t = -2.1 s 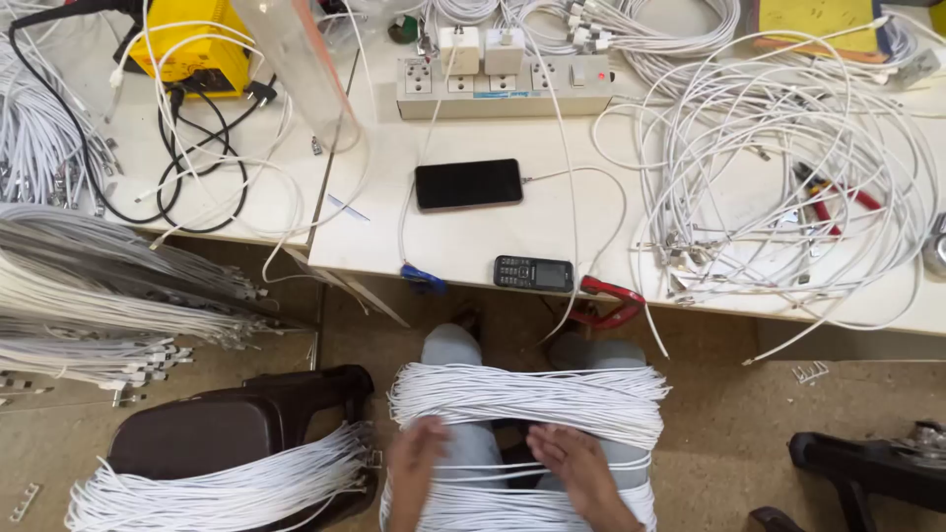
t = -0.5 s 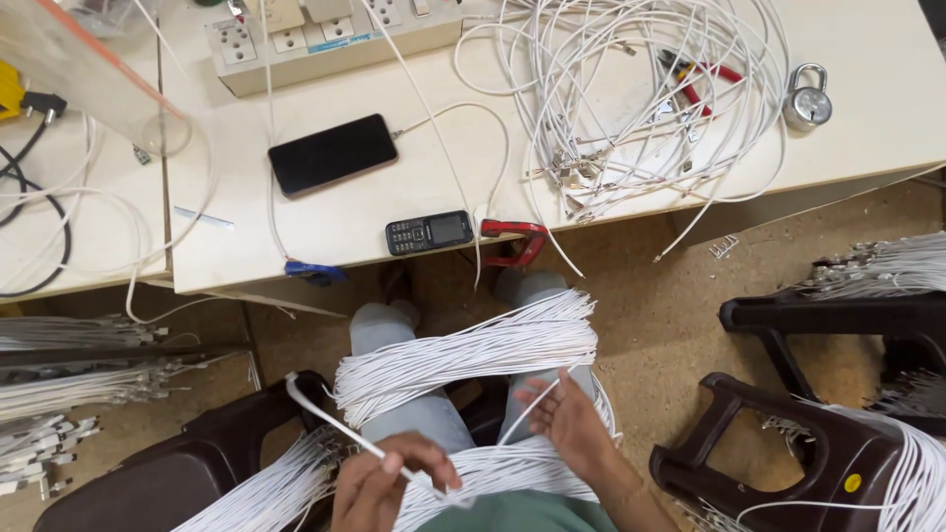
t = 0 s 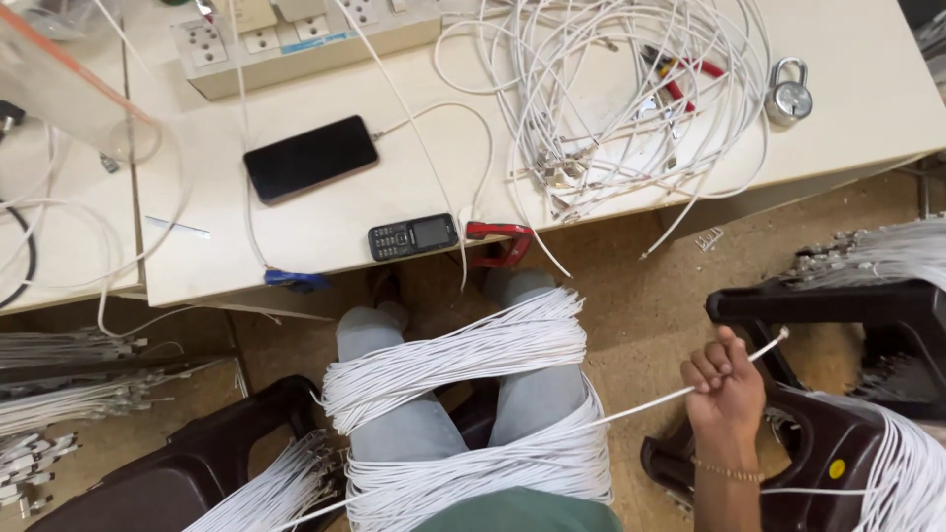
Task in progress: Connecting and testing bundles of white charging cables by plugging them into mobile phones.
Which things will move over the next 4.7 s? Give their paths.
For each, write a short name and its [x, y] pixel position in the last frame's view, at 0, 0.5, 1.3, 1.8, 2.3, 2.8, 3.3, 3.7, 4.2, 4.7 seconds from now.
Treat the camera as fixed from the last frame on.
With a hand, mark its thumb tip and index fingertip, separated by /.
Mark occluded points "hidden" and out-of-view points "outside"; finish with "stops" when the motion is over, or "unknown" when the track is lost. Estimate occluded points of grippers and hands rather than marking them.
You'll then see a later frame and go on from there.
white charging cable: [517, 446] [607, 434] [477, 299] [476, 370] [482, 372] [478, 377] [480, 378] [482, 383] [493, 404] [499, 416]
right hand: [742, 341]/[726, 339] [596, 337]/[589, 324] [471, 293]/[461, 297] [458, 270]/[446, 271] [461, 270]/[450, 276] [463, 271]/[449, 275] [460, 273]/[448, 278] stops

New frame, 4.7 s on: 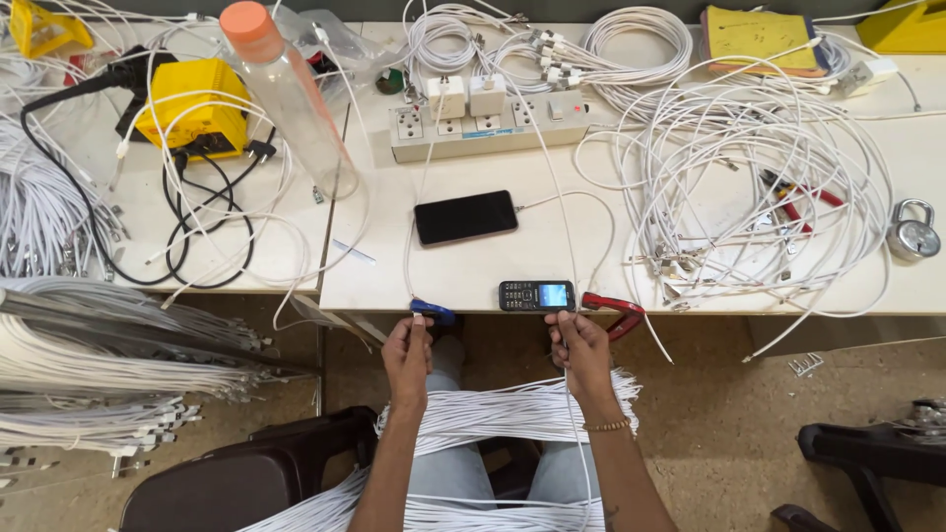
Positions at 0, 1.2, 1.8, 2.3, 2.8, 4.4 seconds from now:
white charging cable: [578, 451] [507, 405] hidden hidden hidden hidden
white charging cable: hidden hidden [475, 493] [488, 497] [477, 495] [520, 487]
left hand: [419, 319]/[431, 326] [399, 413]/[394, 407] [408, 448]/[410, 440] [474, 448]/[481, 445] [434, 427]/[447, 428] unknown
right hand: [563, 314]/[551, 320] [607, 396]/[615, 405] [533, 428]/[520, 438] [505, 413]/[496, 423] [502, 408]/[489, 434] [672, 376]/[668, 373]

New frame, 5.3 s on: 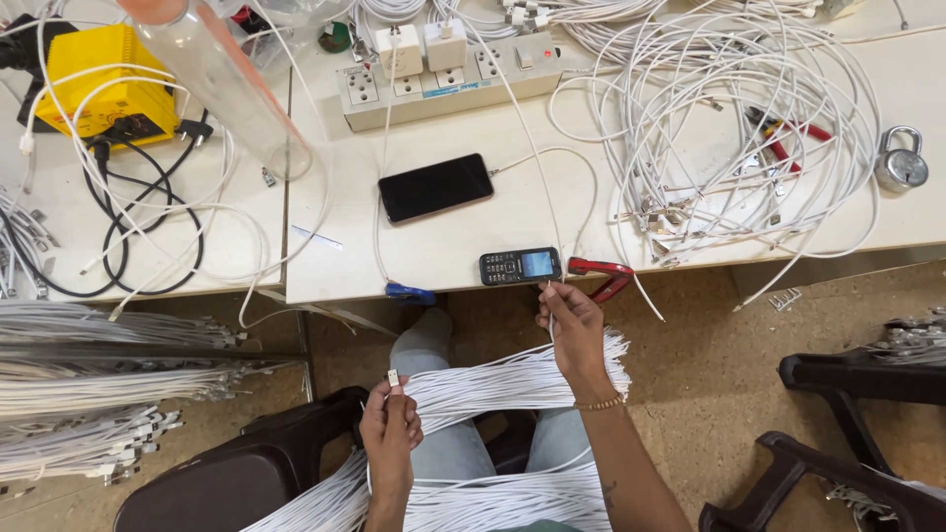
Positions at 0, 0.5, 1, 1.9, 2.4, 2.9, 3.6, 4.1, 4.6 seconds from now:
white charging cable: [495, 477] [504, 475] [508, 474] [508, 474] [506, 475] [507, 473] [518, 472] [544, 477] [543, 487]
left hand: [398, 388]/[410, 381] [404, 362]/[414, 356] [406, 347]/[415, 341] [404, 334]/[412, 326] [406, 311]/[404, 304] [393, 306]/[412, 307] [396, 297]/[415, 301] [396, 301]/[412, 306] [396, 303]/[412, 309]

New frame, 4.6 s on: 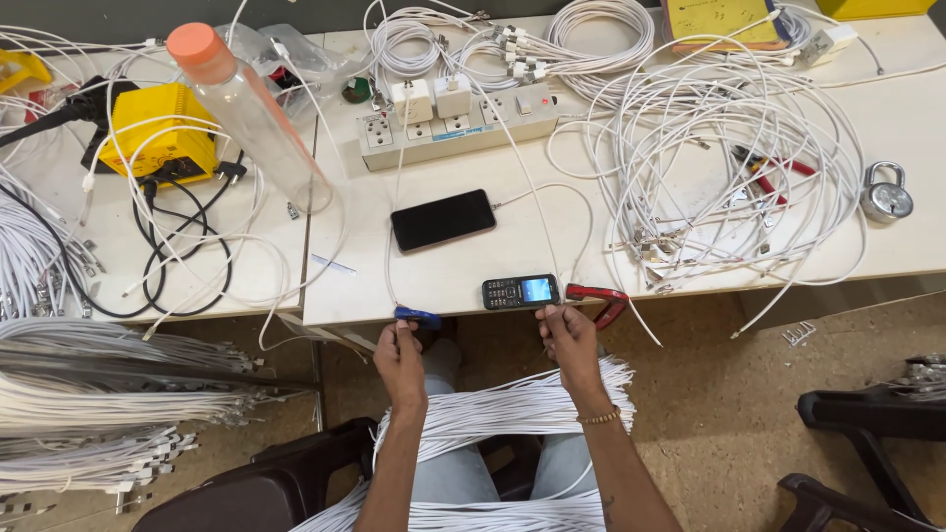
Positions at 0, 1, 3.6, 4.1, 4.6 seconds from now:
white charging cable: [540, 502] [513, 488] hidden hidden hidden
white charging cable: hidden hidden [541, 464] [439, 433] [506, 502]
left hand: [402, 323]/[417, 329] [335, 529]/outside [342, 506]/[376, 491] [211, 481]/[219, 497] unknown
right hand: [550, 308]/[541, 318] [713, 430]/[729, 428] [480, 460]/[470, 439] [654, 389]/[641, 387] [759, 389]/[755, 380]

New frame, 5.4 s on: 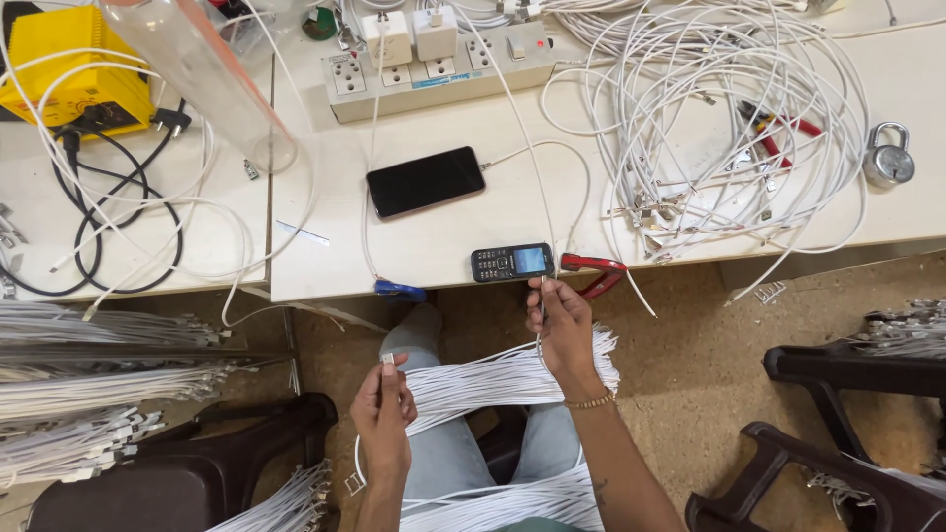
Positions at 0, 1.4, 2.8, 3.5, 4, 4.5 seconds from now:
white charging cable: [480, 492] [478, 496] [484, 498] [485, 499] [478, 503] [496, 459]
left hand: [390, 368]/[407, 358] [383, 311]/[400, 304] [392, 300]/[399, 306] [385, 302]/[399, 305] [384, 309]/[397, 313] [337, 509]/[318, 514]
right hand: [548, 284]/[534, 284] [547, 280]/[530, 290] [546, 281]/[531, 294] [547, 282]/[534, 295] [545, 288]/[533, 305] [686, 391]/[714, 386]

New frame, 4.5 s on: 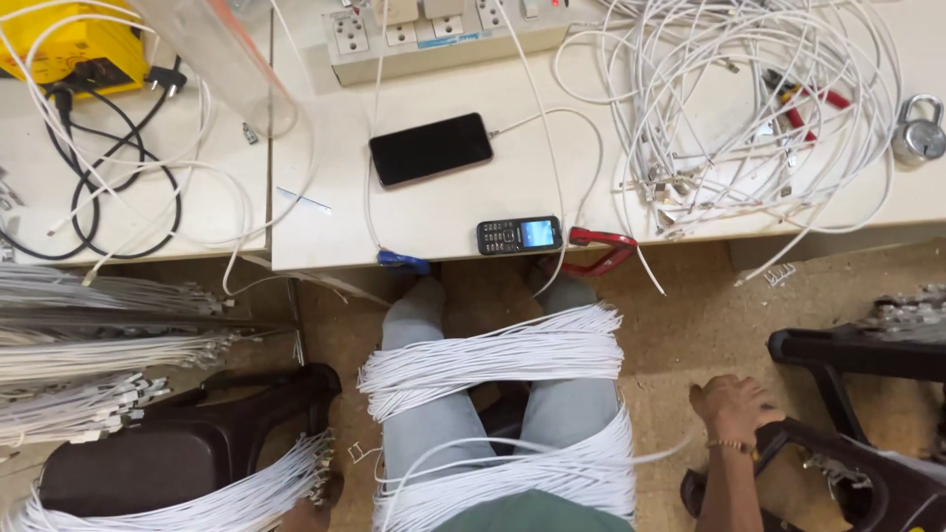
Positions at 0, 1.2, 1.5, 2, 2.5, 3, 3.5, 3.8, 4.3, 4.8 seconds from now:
white charging cable: hidden [469, 384] [453, 396] [454, 411] [506, 392] [499, 392] [492, 389] [517, 393] [800, 146] [727, 131]
left hand: [337, 481]/[318, 484] [291, 374]/[301, 385] [196, 425]/[220, 432] [270, 402]/[275, 396] [439, 362]/[449, 347] [414, 353]/[420, 332] [423, 342]/[433, 328] [486, 357]/[464, 317] [408, 356]/[411, 336] [447, 401]/[458, 401]
right hand: [691, 381]/[721, 377] [607, 333]/[617, 326] [658, 337]/[671, 325] [690, 320]/[691, 315] [551, 271]/[539, 269] [554, 265]/[542, 266] [549, 270]/[538, 272] [486, 340]/[483, 345] [796, 126]/[784, 129] [675, 147]/[672, 140]

